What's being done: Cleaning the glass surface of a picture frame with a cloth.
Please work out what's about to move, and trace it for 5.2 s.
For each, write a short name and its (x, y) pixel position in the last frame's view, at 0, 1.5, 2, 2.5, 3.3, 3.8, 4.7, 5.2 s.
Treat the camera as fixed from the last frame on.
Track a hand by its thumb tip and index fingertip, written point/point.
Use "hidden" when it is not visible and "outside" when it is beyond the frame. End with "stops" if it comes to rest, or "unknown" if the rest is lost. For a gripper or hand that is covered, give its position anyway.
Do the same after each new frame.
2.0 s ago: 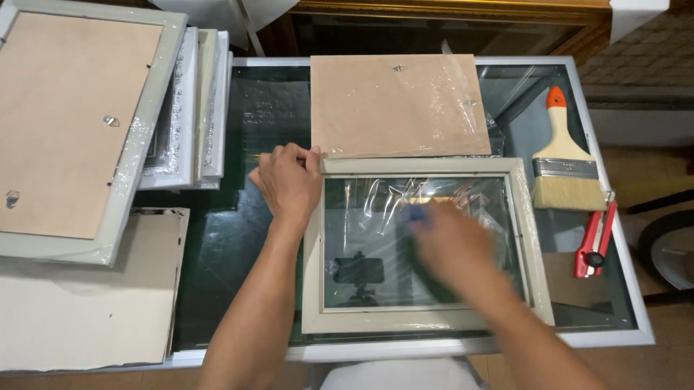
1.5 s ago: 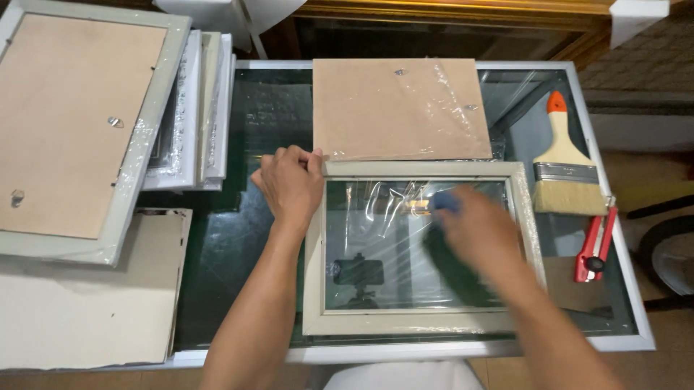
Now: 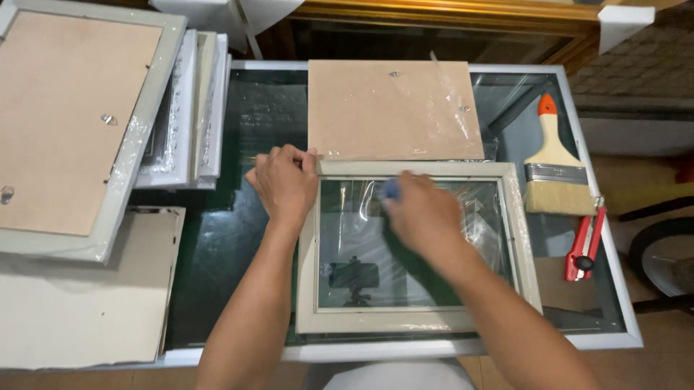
small blue cloth: (390, 191) (356, 269) (379, 206) (463, 190) (342, 268) (490, 234) (432, 211) (439, 197)
right hand: (392, 204)/(404, 185) (370, 285)/(354, 266) (381, 215)/(390, 203) (464, 195)/(472, 188) (363, 281)/(343, 260) (488, 247)/(501, 234) (433, 227)/(441, 207) (442, 214)/(449, 195)

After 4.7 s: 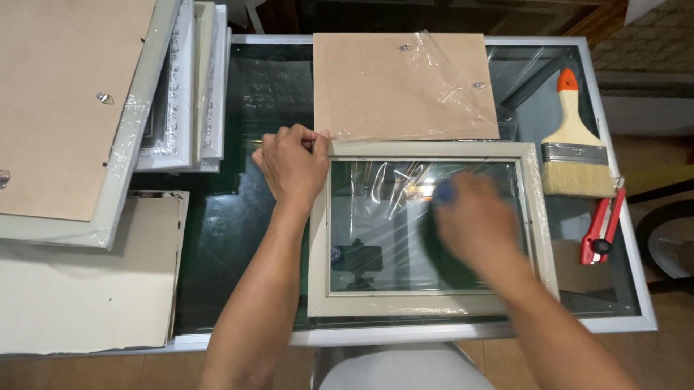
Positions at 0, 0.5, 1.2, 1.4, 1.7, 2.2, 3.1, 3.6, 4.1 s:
small blue cloth: (446, 193) (453, 179) (405, 174) (507, 173) (378, 186) (346, 262) (364, 250) (383, 271) (390, 219)
right hand: (447, 210)/(455, 189) (456, 196)/(463, 176) (410, 189)/(422, 159) (506, 184)/(521, 165) (386, 203)/(384, 175) (371, 258)/(345, 260) (380, 255)/(358, 253) (405, 279)/(377, 270) (407, 227)/(389, 217)

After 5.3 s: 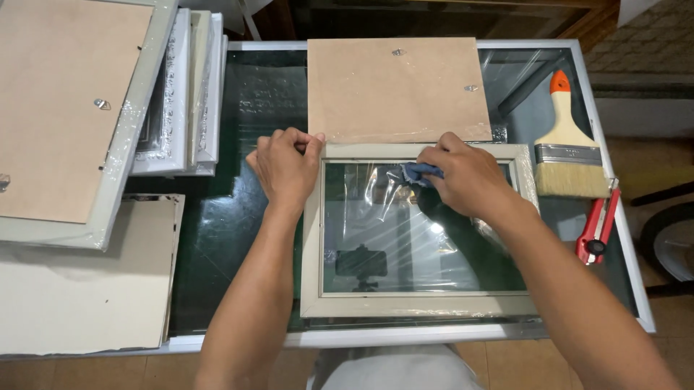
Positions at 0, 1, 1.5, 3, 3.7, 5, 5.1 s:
small blue cloth: (421, 172) (455, 275) (481, 224) (352, 252) (335, 234) (478, 195) (441, 191)
right hand: (432, 177)/(421, 166) (478, 290)/(456, 270) (496, 235)/(485, 218) (369, 253)/(342, 252) (356, 240)/(333, 228) (479, 209)/(491, 196) (439, 202)/(449, 187)

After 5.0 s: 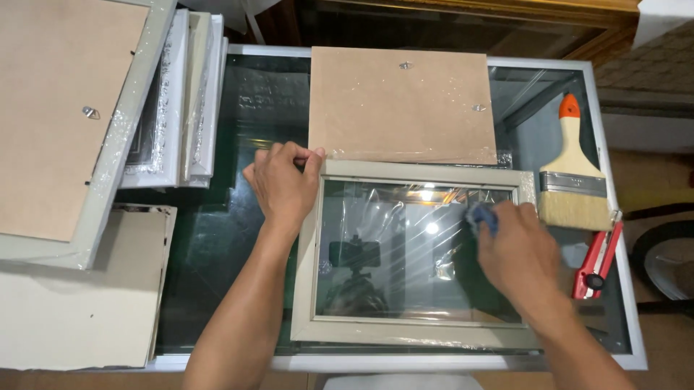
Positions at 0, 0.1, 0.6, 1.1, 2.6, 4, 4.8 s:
small blue cloth: (483, 217) (445, 211) (421, 203) (371, 202) (482, 226) (395, 196) (375, 200)
right hand: (483, 232)/(495, 218) (442, 222)/(454, 206) (438, 220)/(432, 197) (382, 218)/(376, 197) (489, 240)/(492, 221) (401, 209)/(407, 187) (382, 215)/(384, 193)

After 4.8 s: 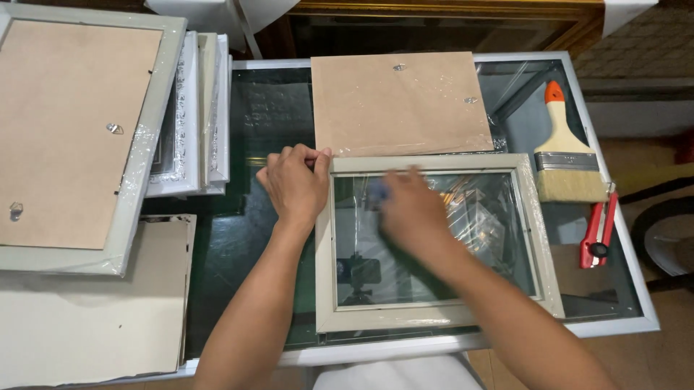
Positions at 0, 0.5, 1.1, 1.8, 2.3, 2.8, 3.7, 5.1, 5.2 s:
small blue cloth: (380, 192) (410, 192) (480, 185) (340, 211) (354, 189) (384, 246) (400, 194) (463, 236) (469, 273)
right hand: (388, 205)/(387, 185) (415, 205)/(417, 186) (488, 194)/(492, 178) (357, 218)/(341, 206) (368, 193)/(354, 182) (404, 251)/(382, 246) (417, 197)/(400, 182) (475, 244)/(455, 230) (483, 284)/(466, 272)

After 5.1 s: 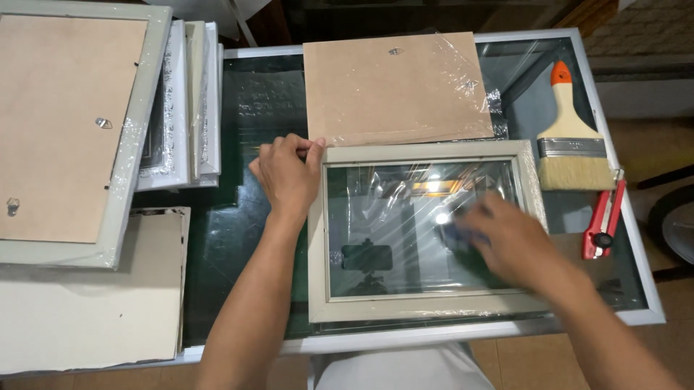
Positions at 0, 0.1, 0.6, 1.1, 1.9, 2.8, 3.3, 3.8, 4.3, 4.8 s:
small blue cloth: (464, 231) (469, 269) (483, 195) (407, 256) (390, 209) (460, 184) (498, 170) (334, 184) (348, 228) (365, 289)
right hand: (477, 239)/(456, 224) (483, 280)/(466, 268) (498, 200)/(483, 188) (422, 273)/(400, 245) (389, 213)/(394, 200) (335, 191)/(334, 171) (496, 176)/(509, 164) (336, 188)/(333, 175) (359, 229)/(341, 224) (371, 290)/(366, 285)

